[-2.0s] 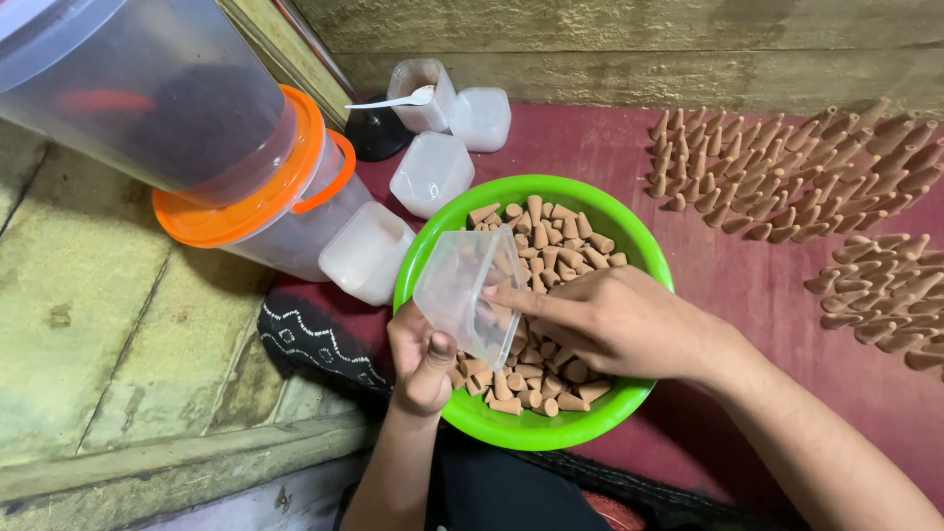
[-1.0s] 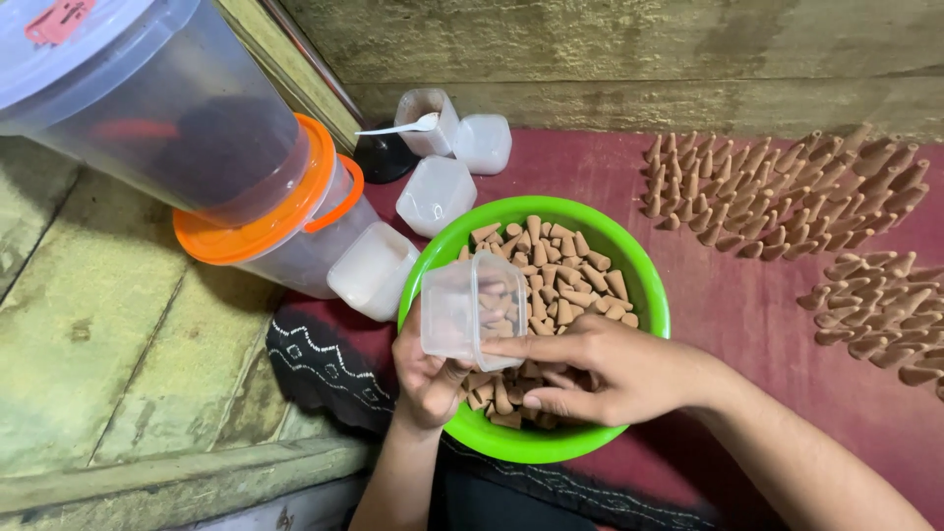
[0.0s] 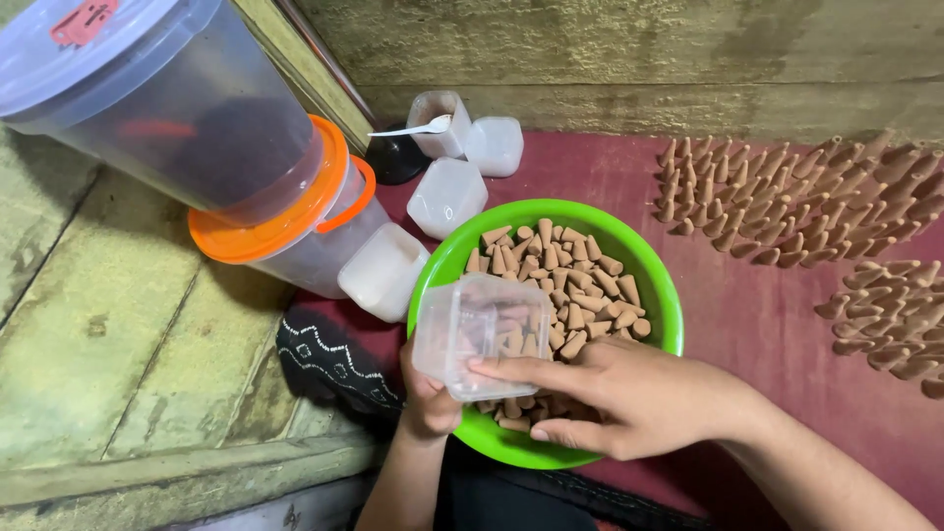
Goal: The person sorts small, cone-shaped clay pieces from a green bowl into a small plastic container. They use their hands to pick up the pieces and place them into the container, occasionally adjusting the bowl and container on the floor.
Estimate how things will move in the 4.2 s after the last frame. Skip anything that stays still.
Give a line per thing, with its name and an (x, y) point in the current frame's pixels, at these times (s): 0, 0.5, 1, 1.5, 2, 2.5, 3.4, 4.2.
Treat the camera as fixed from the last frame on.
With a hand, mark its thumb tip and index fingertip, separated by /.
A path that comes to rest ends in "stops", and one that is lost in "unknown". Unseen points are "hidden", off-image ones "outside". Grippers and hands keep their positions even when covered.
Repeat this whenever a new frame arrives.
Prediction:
small clear rectangular plastic container: (482, 338) (482, 346) (490, 355) (487, 354) (491, 354) (497, 353) (499, 352) (495, 369)
left hand: (467, 399)/(475, 290) (457, 395)/(490, 296) (460, 397)/(492, 313) (458, 398)/(478, 338) (458, 386)/(482, 349) (462, 382)/(487, 334) (467, 397)/(485, 295) (461, 345)/(492, 307)
right hand: (539, 433)/(478, 375) (564, 391)/(509, 360) (560, 390)/(490, 328) (571, 406)/(491, 358) (571, 401)/(493, 357) (583, 385)/(487, 346) (559, 395)/(506, 361) (566, 401)/(485, 352)

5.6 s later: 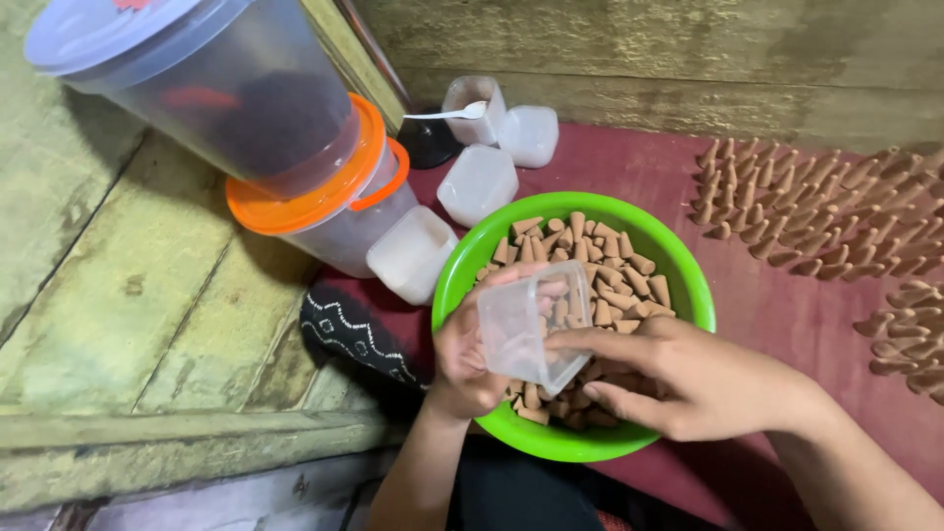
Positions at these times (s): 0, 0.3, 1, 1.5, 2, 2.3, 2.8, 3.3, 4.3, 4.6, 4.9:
small clear rectangular plastic container: (534, 326) (505, 280) (525, 278) (527, 281) (534, 382) (556, 408) (596, 400) (633, 389) (538, 358) (546, 383) (580, 429)
left hand: (515, 375)/(519, 284) (518, 332)/(476, 257) (533, 331)/(481, 246) (525, 341)/(474, 259) (528, 419)/(480, 352) (510, 420)/(496, 416) (553, 421)/(560, 411) (591, 398)/(622, 395) (532, 413)/(464, 311) (548, 439)/(489, 348) (569, 474)/(510, 382)
right hand: (589, 396)/(541, 354) (608, 374)/(591, 362) (629, 317)/(598, 310) (597, 335)/(586, 314) (595, 405)/(579, 377) (608, 443)/(582, 384) (586, 469)/(565, 416) (595, 499)/(576, 421) (659, 423)/(657, 419) (692, 432)/(674, 421) (640, 484)/(642, 455)

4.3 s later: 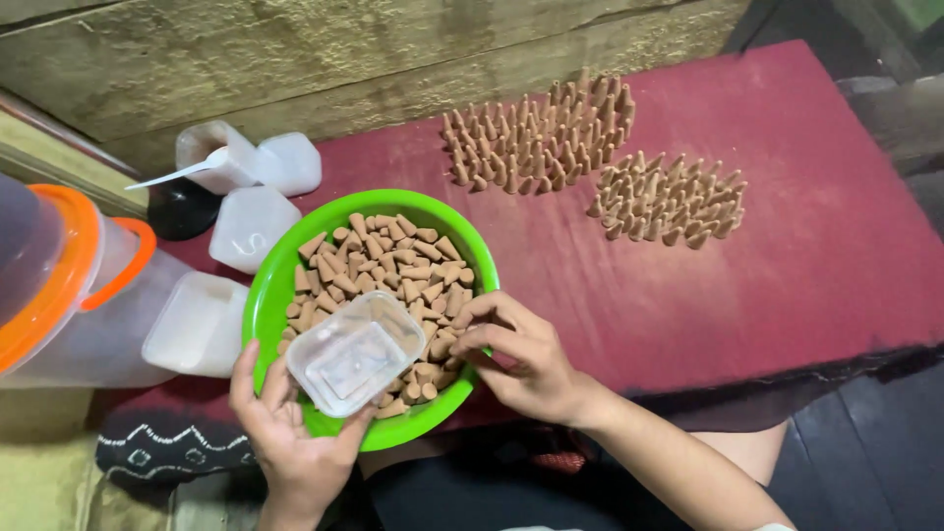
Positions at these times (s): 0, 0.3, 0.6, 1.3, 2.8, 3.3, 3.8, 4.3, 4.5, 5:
small clear rectangular plastic container: (356, 354) (373, 372) (410, 393) (576, 319) (601, 306) (600, 309) (594, 314) (591, 314) (586, 312) (584, 313)
left hand: (374, 406)/(256, 347) (397, 419)/(302, 370) (428, 438)/(336, 390) (442, 408)/(434, 397) (579, 341)/(562, 320) (569, 338)/(564, 294) (561, 354)/(546, 292) (567, 354)/(543, 293) (564, 352)/(542, 294) (560, 350)/(545, 293)
right hand: (465, 350)/(457, 348) (492, 343)/(468, 341) (464, 406)/(455, 382) (611, 341)/(619, 333) (636, 335)/(639, 326) (631, 334)/(643, 306) (619, 340)/(625, 309) (628, 336)/(633, 318) (627, 336)/(631, 319) (618, 339)/(625, 306)

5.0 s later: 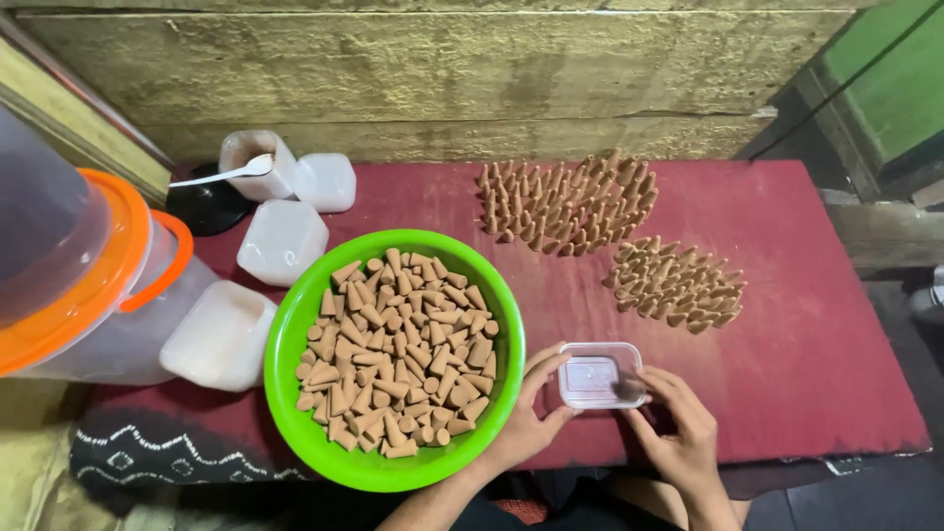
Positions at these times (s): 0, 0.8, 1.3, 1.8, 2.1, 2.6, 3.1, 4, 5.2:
small clear rectangular plastic container: (600, 376) (598, 368) (602, 365) (598, 366) (593, 366) (587, 367) stops
left hand: (575, 408)/(570, 353) (571, 396)/(561, 338) (588, 404)/(566, 332) (565, 384)/(562, 334) (565, 391)/(555, 333) (558, 400)/(548, 337) (554, 402)/(545, 338) (550, 393)/(550, 339) (542, 391)/(538, 345)
right hand: (626, 405)/(638, 376) (637, 396)/(640, 369) (619, 405)/(632, 346) (611, 393)/(618, 342) (610, 394)/(618, 341) (606, 397)/(622, 340) stops

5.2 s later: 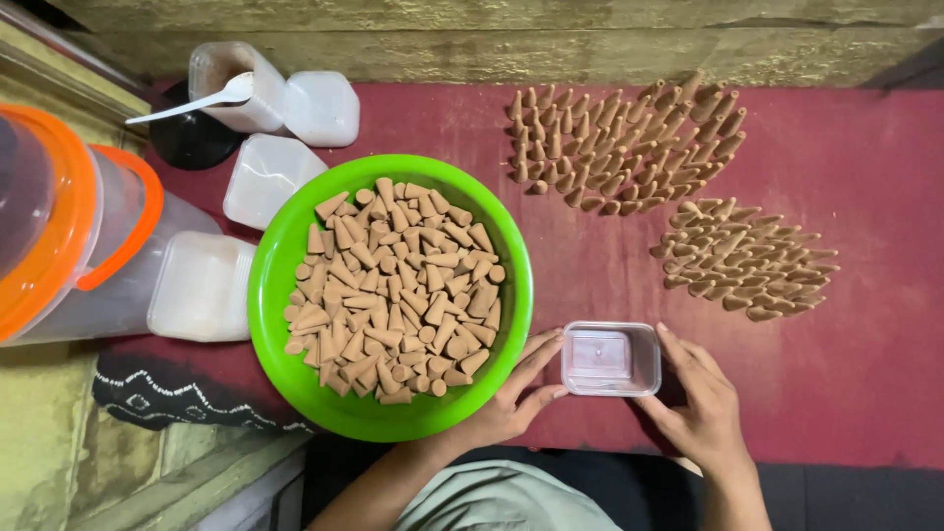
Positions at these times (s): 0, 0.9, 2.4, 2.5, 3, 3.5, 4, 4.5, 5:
left hand: (563, 385)/(564, 335) (534, 432)/(538, 392) (435, 315)/(446, 287) (435, 314)/(446, 286) (447, 316)/(447, 282) (457, 316)/(446, 287) (448, 316)/(444, 291) (439, 332)/(452, 291) (438, 327)/(449, 292)

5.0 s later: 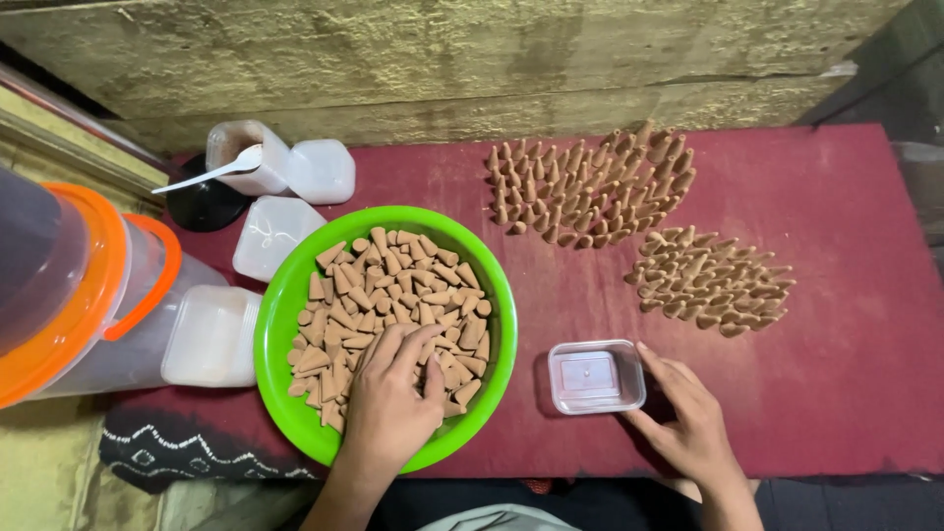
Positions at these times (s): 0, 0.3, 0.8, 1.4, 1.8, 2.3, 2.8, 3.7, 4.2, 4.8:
left hand: (432, 361)/(440, 327) (425, 349)/(429, 323) (410, 340)/(409, 323) (384, 336)/(390, 310) (347, 319)/(349, 298) (438, 344)/(456, 297) (374, 333)/(374, 322) (382, 365)/(381, 356) (378, 371)/(372, 353) (315, 444)/(239, 414)

